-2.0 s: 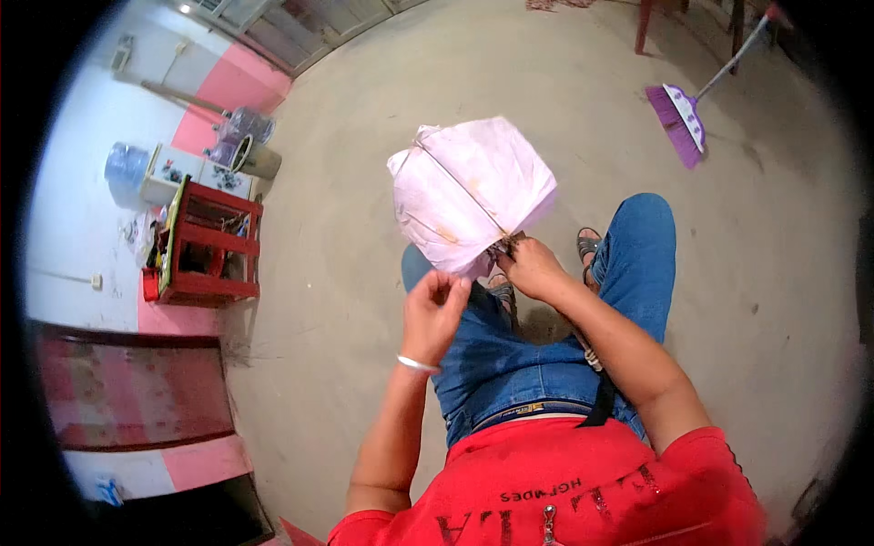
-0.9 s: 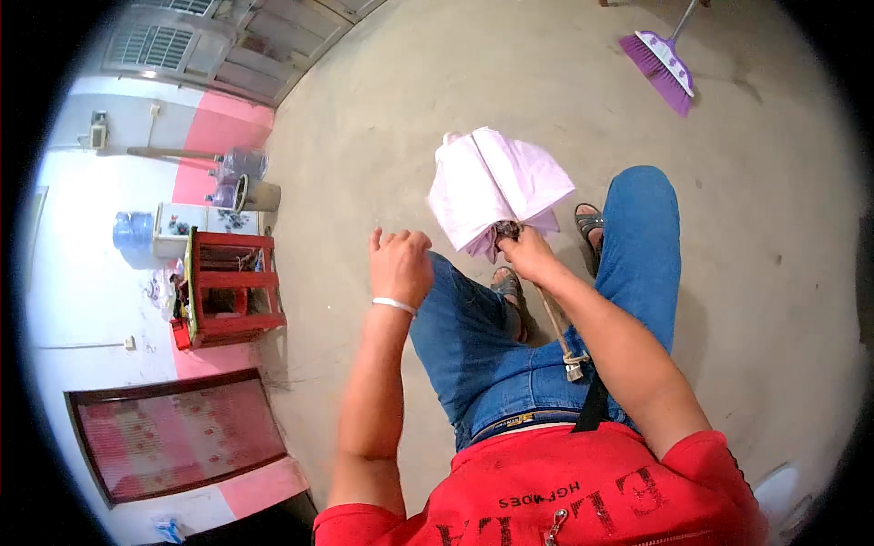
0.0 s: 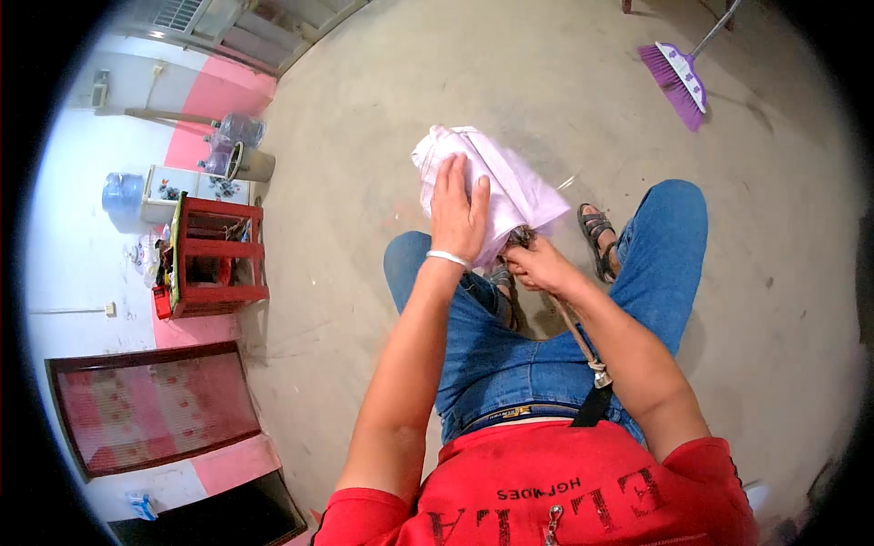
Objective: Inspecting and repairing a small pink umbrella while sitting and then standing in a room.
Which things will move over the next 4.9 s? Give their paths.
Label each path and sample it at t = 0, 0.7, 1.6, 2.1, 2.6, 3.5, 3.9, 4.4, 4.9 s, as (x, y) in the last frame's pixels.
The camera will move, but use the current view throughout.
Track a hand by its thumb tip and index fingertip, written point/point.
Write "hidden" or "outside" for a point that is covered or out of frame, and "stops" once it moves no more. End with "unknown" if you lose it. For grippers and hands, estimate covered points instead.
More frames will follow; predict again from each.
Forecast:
small pink folding umbrella: (490, 195) (507, 203) (495, 200) (503, 196) (508, 197) (504, 200) (500, 199) (512, 187) (525, 181)
left hand: (482, 184)/(461, 157) (567, 209)/(541, 179) (485, 201)/(469, 175) (526, 190)/(523, 166) (562, 210)/(531, 180) (467, 229)/(464, 239) (504, 206)/(487, 194) (449, 177)/(439, 167) (489, 213)/(477, 218)
right hand: (503, 250)/(508, 261) (518, 259)/(524, 249) (515, 250)/(526, 245) (516, 249)/(528, 245) (517, 253)/(528, 242) (522, 249)/(536, 242) (521, 257)/(534, 249) (528, 242)/(543, 238) (533, 235)/(549, 231)

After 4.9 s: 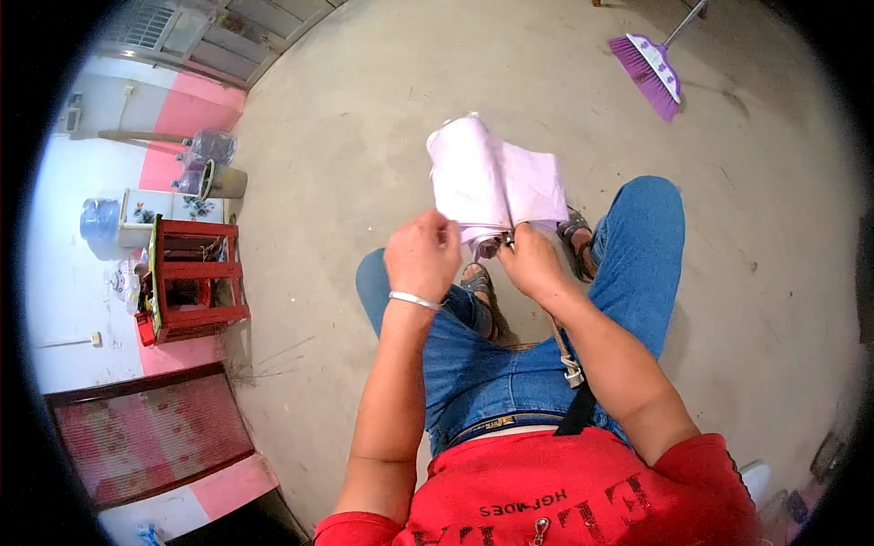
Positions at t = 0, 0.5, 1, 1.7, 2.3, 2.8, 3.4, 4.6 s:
small pink folding umbrella: (492, 191) (475, 209) (474, 200) (462, 219) (472, 214) (477, 197) (489, 192) (484, 201)
left hand: (455, 229)/(444, 235) (524, 220)/(516, 192) (460, 211)/(453, 223) (450, 199)/(431, 178) (459, 223)/(465, 220) (450, 222)/(461, 218) (442, 205)/(438, 213) (419, 232)/(407, 228)
right hand: (502, 247)/(519, 241) (481, 272)/(484, 255) (498, 257)/(512, 246) (492, 265)/(507, 252) (487, 273)/(504, 257) (479, 258)/(488, 258) (488, 243)/(494, 251) (483, 253)/(496, 257)

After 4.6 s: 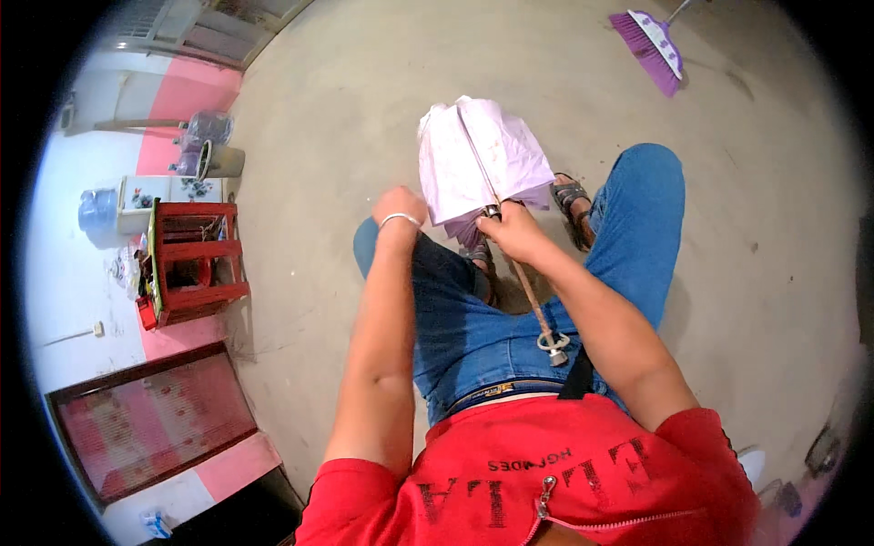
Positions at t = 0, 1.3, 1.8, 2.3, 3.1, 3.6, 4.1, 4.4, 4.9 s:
small pink folding umbrella: (482, 167) (477, 167) (479, 167) (502, 162) (483, 163) (473, 170) (470, 171) (474, 176) (463, 181)
left hand: (417, 199)/(405, 195) (479, 179)/(460, 149) (440, 161)/(421, 139) (527, 184)/(500, 157) (443, 203)/(436, 210) (480, 173)/(472, 154) (485, 185)/(476, 160) (458, 176)/(438, 160) (513, 183)/(503, 172)
right hand: (481, 219)/(495, 224) (478, 228)/(491, 224) (477, 222)/(492, 225) (488, 225)/(493, 208) (484, 216)/(501, 215) (479, 225)/(493, 219) (478, 227)/(491, 220) (476, 235)/(489, 223) (463, 239)/(469, 221)

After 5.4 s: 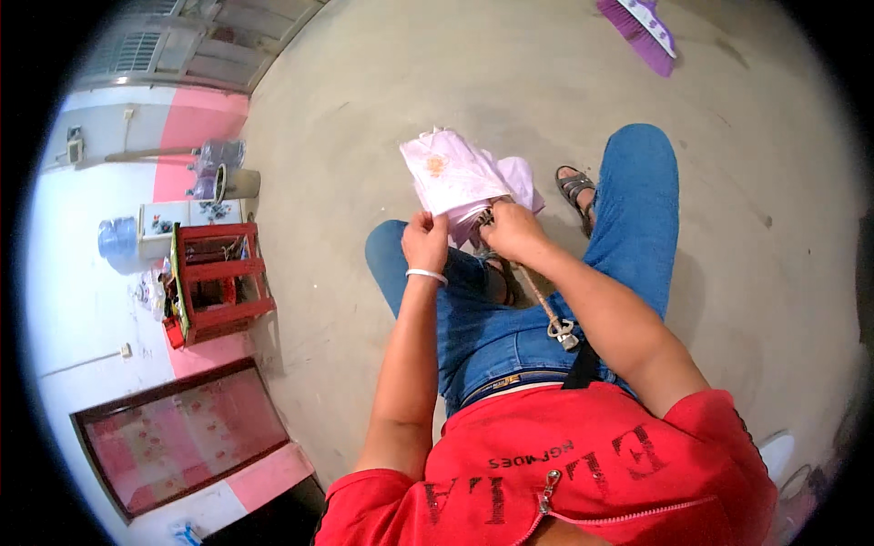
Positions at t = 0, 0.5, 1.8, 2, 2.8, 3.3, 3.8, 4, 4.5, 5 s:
small pink folding umbrella: (467, 183) (454, 196) (468, 166) (469, 166) (472, 168) (481, 150) (474, 169) stops
left hand: (440, 214)/(439, 223) (502, 198)/(495, 183) (419, 216)/(416, 219) (414, 195)/(394, 189) (438, 188)/(449, 189) (454, 158)/(445, 169) (444, 211)/(440, 222) (426, 214)/(416, 216) (421, 199)/(403, 191) (435, 224)/(428, 215)
right hand: (486, 227)/(498, 219) (477, 242)/(482, 221) (483, 215)/(493, 203) (492, 220)/(499, 207) (461, 224)/(468, 233) (473, 218)/(490, 211) (463, 203)/(482, 233) (472, 202)/(493, 222) (465, 210)/(482, 240) (468, 209)/(479, 228)

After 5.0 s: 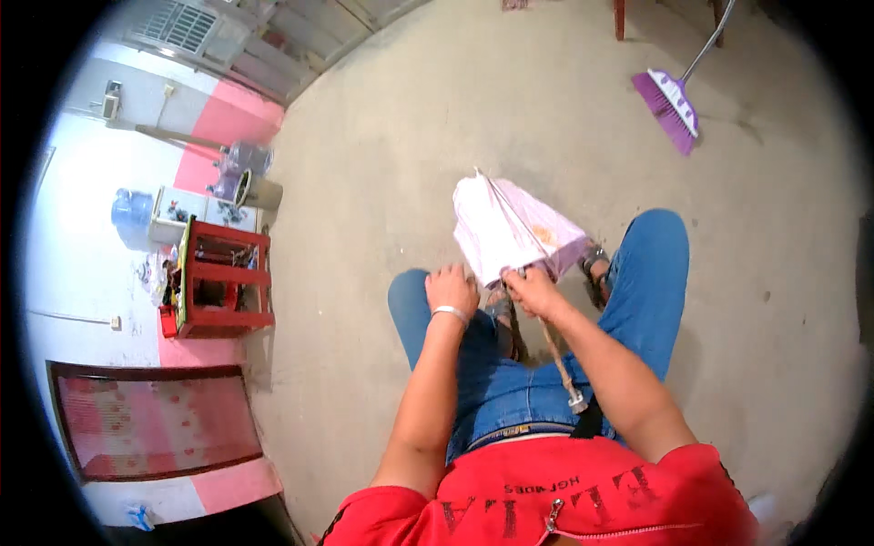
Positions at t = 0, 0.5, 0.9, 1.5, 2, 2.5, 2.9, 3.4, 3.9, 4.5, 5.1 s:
small pink folding umbrella: (516, 233) (524, 235) (539, 222) (546, 218) (548, 199) (527, 210) (548, 210) (515, 230) (516, 229) (521, 244) (494, 263)
left hand: (467, 276)/(461, 266) (503, 274)/(503, 284) (503, 276)/(486, 276) (625, 207)/(596, 166) (507, 200)/(491, 182) (537, 216)/(517, 183) (483, 271)/(472, 266) (551, 190)/(572, 176) (458, 270)/(463, 264) (485, 294)/(478, 281) (540, 231)/(558, 226)
right hand: (504, 269)/(511, 287) (513, 282)/(519, 285) (529, 270)/(543, 265) (529, 282)/(541, 246) (531, 257)/(544, 260) (526, 270)/(540, 263) (539, 266)/(553, 271) (525, 290)/(537, 281) (532, 280)/(540, 278) (532, 290)/(543, 287) (516, 312)/(522, 309)

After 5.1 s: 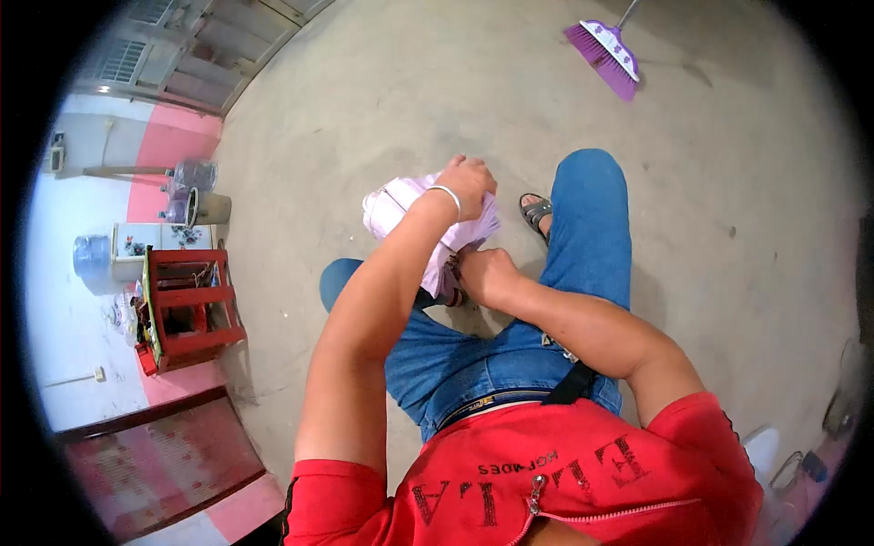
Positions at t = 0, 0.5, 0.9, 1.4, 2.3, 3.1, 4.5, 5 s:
small pink folding umbrella: (434, 232) (451, 221) (445, 221) (450, 207) (445, 222) (490, 197) (488, 194) (485, 207)
left hand: (476, 192)/(495, 184) (412, 225)/(417, 220) (429, 229)/(428, 228) (453, 265)/(457, 271) (475, 243)/(482, 247) (446, 224)/(454, 238) (446, 241)/(443, 241) (442, 202)/(424, 191)
right hand: (466, 278)/(472, 274) (479, 261)/(481, 254) (478, 263)/(484, 251) (481, 251)/(486, 238) (506, 257)/(506, 254) (496, 234)/(494, 244) (498, 231)/(496, 240) (488, 252)/(492, 270)

